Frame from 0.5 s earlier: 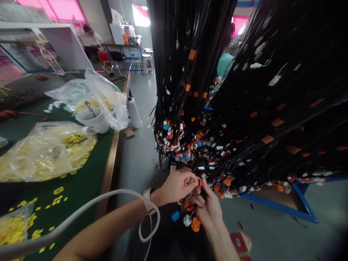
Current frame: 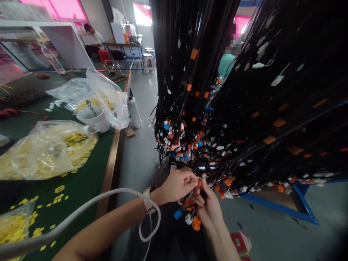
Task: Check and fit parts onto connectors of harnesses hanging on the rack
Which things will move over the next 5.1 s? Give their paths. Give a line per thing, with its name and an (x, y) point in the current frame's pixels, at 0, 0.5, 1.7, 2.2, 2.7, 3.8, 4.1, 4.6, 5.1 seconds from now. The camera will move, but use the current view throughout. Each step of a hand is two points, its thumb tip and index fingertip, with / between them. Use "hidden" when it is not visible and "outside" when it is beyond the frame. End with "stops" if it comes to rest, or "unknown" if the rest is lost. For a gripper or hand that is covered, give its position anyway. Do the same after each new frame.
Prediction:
bunch of black wire harnesses with coloured connectors: (192, 203) (192, 203) (191, 199) (193, 201) (192, 199) (193, 196) stops
left hand: (195, 183)/(197, 185) (203, 187)/(201, 187) (192, 169)/(191, 182) (186, 227)/(179, 222) (194, 178)/(189, 184) (191, 183)/(189, 179) (192, 174)/(193, 177) (192, 174)/(194, 179) (192, 177)/(195, 178)
right hand: (205, 179)/(199, 184) (204, 181)/(198, 182) (204, 182)/(199, 176) (204, 185)/(203, 181) (195, 188)/(193, 184) (191, 190)/(195, 184) (194, 187)/(196, 179) (192, 189)/(193, 181) (192, 190)/(193, 182)

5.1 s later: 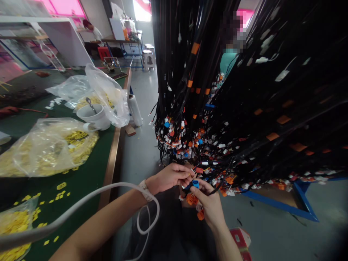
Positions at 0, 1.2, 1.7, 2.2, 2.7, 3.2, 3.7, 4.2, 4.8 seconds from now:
left hand: (192, 174)/(195, 176) (194, 182)/(195, 183) (194, 185)/(195, 186) (193, 186)/(193, 187) (198, 189)/(195, 190) (198, 191)/(197, 192) (198, 191)/(197, 192) (198, 191)/(199, 190) (194, 180)/(198, 182)
right hand: (193, 187)/(194, 180) (192, 189)/(193, 181) (192, 190)/(194, 182) (192, 189)/(193, 182) (193, 190)/(193, 183) (193, 191)/(194, 185) (194, 191)/(195, 185) (193, 191)/(200, 174) (194, 202)/(192, 204)

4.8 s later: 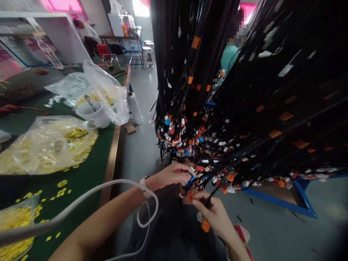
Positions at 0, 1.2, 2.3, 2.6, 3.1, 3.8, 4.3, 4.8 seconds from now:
left hand: (194, 177)/(198, 179) (197, 187)/(195, 188) (189, 167)/(190, 165) (188, 165)/(191, 165) (190, 166)/(192, 167) (191, 167)/(190, 173) (191, 168)/(194, 169) (193, 172)/(189, 175)
right hand: (194, 199)/(192, 201) (218, 168)/(213, 172) (196, 182)/(200, 179) (196, 183)/(200, 182) (196, 184)/(202, 186) (196, 186)/(203, 189) stops

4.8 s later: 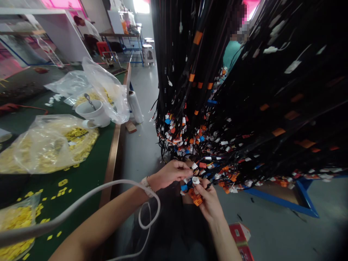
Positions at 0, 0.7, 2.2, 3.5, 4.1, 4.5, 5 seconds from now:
left hand: (194, 172)/(190, 175) (195, 174)/(195, 175) (194, 181)/(192, 182) (199, 184)/(192, 187) (201, 184)/(197, 189) (201, 183)/(197, 189) (187, 165)/(188, 167)

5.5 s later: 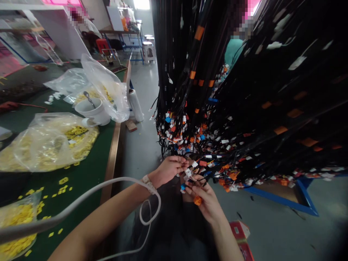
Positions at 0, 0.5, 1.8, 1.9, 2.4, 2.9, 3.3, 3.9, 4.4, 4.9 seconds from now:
left hand: (184, 165)/(184, 161) (186, 156)/(188, 162) (193, 171)/(197, 170) (193, 172)/(196, 171) (194, 173)/(194, 173) (194, 174)/(194, 173) (194, 174)/(195, 173) (197, 181)/(197, 179) (197, 182)/(197, 181) (197, 184)/(194, 179)
right hand: (194, 186)/(195, 179) (186, 191)/(186, 185) (197, 183)/(197, 183) (197, 183)/(198, 181) (204, 181)/(201, 177) (201, 183)/(205, 187) (201, 183)/(206, 185) (200, 184)/(206, 190) (199, 184)/(204, 185) (199, 185)/(205, 188)

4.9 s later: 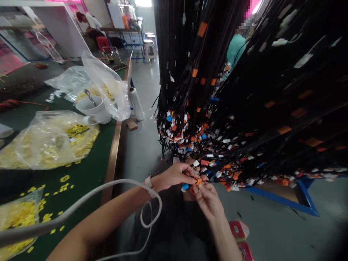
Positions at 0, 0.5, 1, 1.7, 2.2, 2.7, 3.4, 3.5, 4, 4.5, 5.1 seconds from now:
bunch of black wire harnesses with coloured connectors: (196, 183) (197, 185) (198, 186) (199, 186) (200, 186) (199, 186) (201, 185) (201, 186) (199, 182) (195, 182) (192, 190)
left hand: (198, 183)/(195, 178) (199, 184)/(200, 184) (202, 185)/(192, 185) (200, 187)/(198, 187) (199, 175)/(198, 187) (195, 167)/(199, 187) (198, 183)/(200, 184) (196, 181)/(198, 183) (192, 175)/(193, 176) (193, 164)/(190, 167) (196, 171)/(190, 181)
right hand: (200, 184)/(206, 188) (201, 186)/(208, 192) (201, 186)/(206, 192) (200, 189)/(206, 187) (203, 189)/(208, 194) (202, 189)/(206, 193) (183, 189)/(184, 184) (181, 191)/(182, 182) (217, 168)/(226, 164) (204, 161)/(205, 158) (202, 166)/(202, 163)

